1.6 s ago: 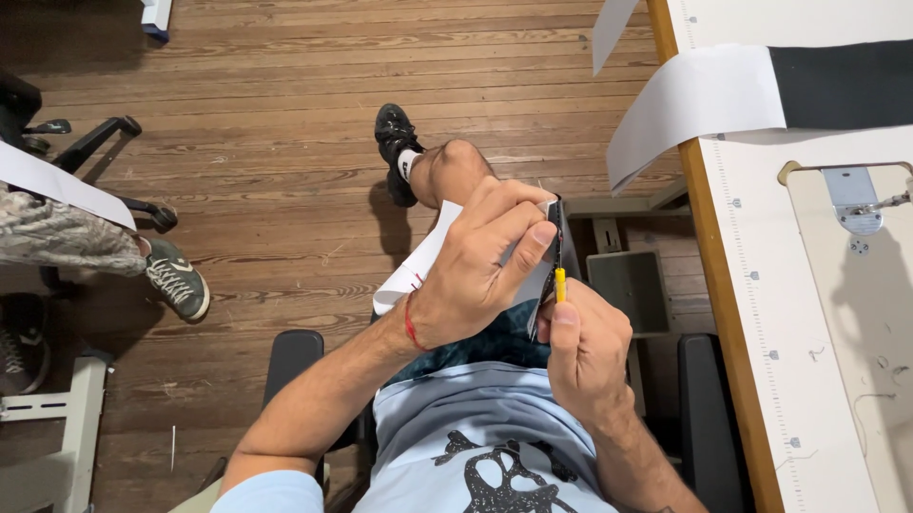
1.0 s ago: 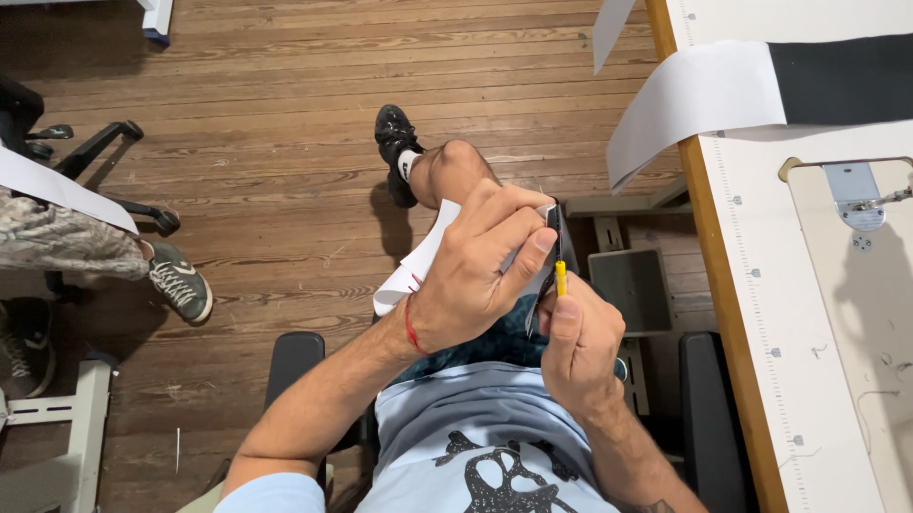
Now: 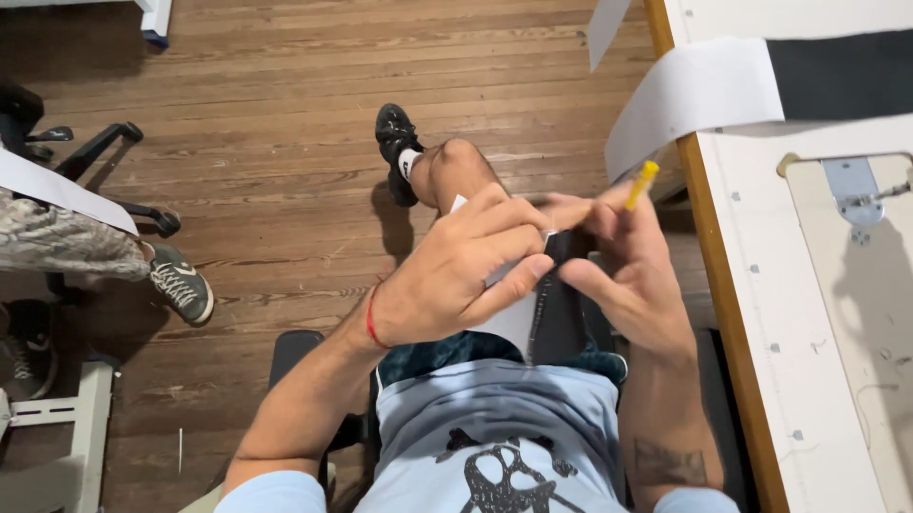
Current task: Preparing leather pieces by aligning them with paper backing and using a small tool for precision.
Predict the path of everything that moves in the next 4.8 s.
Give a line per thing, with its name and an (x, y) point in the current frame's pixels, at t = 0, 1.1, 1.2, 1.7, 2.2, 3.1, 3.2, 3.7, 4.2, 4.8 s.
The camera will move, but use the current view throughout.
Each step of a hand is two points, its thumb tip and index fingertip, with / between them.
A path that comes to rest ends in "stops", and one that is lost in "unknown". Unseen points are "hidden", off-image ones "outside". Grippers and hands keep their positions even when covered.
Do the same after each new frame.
yellow-handled seam ripper: (643, 181) (583, 325) (582, 322) (571, 309) (568, 294) (648, 215) (659, 215) (663, 199) (596, 337) (584, 337)
stitched black and white strip: (531, 306) (553, 294) (553, 293) (551, 291) (547, 292) (532, 327) (533, 327) (547, 339) (557, 317) (555, 316)
left hand: (545, 265)/(530, 271) (541, 271)/(535, 284) (543, 270)/(537, 284) (541, 265)/(541, 276) (544, 262)/(544, 276) (544, 291)/(542, 293) (541, 288)/(540, 293) (550, 290)/(550, 308) (545, 287)/(538, 296) (546, 285)/(537, 296)
right hand: (570, 267)/(596, 230) (592, 348)/(611, 385) (592, 343)/(613, 383) (580, 337)/(591, 361) (576, 318)/(565, 344) (580, 302)/(604, 267) (564, 283)/(612, 270) (579, 274)/(617, 256) (598, 355)/(621, 390) (594, 355)/(612, 392)

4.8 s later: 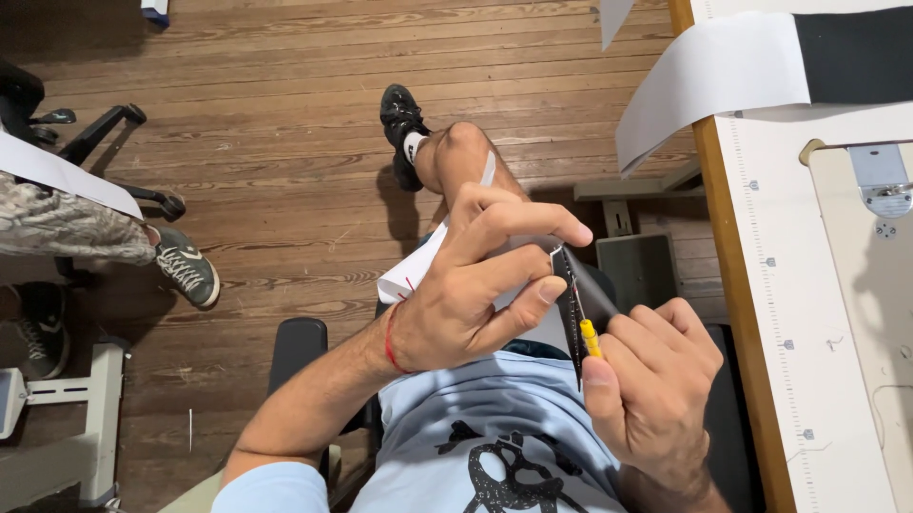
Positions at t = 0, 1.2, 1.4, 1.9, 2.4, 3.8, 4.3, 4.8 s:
yellow-handled seam ripper: (589, 335) (580, 294) (586, 287) (566, 294) (570, 295) (570, 277) (674, 192) (699, 189)
stitched black and white strip: (559, 313) (546, 279) (539, 256) (543, 279) (552, 283) (543, 283) (549, 314) (539, 319)
left hand: (551, 282)/(541, 292) (552, 250)/(545, 257) (545, 235)/(531, 236) (536, 247)/(536, 257) (546, 250)/(544, 257) (556, 260)/(554, 262) (558, 273)/(546, 284) (547, 263)/(539, 290)
right hand: (599, 356)/(617, 391) (596, 314)/(584, 358) (610, 306)/(604, 359) (570, 320)/(553, 341) (579, 320)/(568, 351) (582, 304)/(560, 331) (610, 270)/(616, 247) (591, 264)/(633, 250)

